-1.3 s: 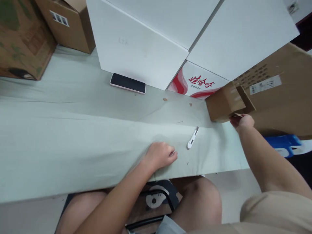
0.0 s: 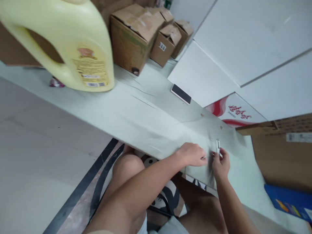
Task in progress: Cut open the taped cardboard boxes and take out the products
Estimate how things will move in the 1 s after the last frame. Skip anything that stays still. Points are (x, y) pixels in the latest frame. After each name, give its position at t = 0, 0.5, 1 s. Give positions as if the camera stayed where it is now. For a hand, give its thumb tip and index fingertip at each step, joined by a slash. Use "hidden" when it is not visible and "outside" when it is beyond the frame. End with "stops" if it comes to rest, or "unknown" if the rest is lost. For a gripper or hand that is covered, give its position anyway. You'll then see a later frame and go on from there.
white utility knife: (218, 148) (152, 53) (142, 47)
left hand: (205, 159)/(199, 161) (194, 149)/(192, 150) (201, 149)/(197, 154)
right hand: (215, 151)/(218, 147) (142, 58)/(144, 55) (136, 51)/(135, 37)

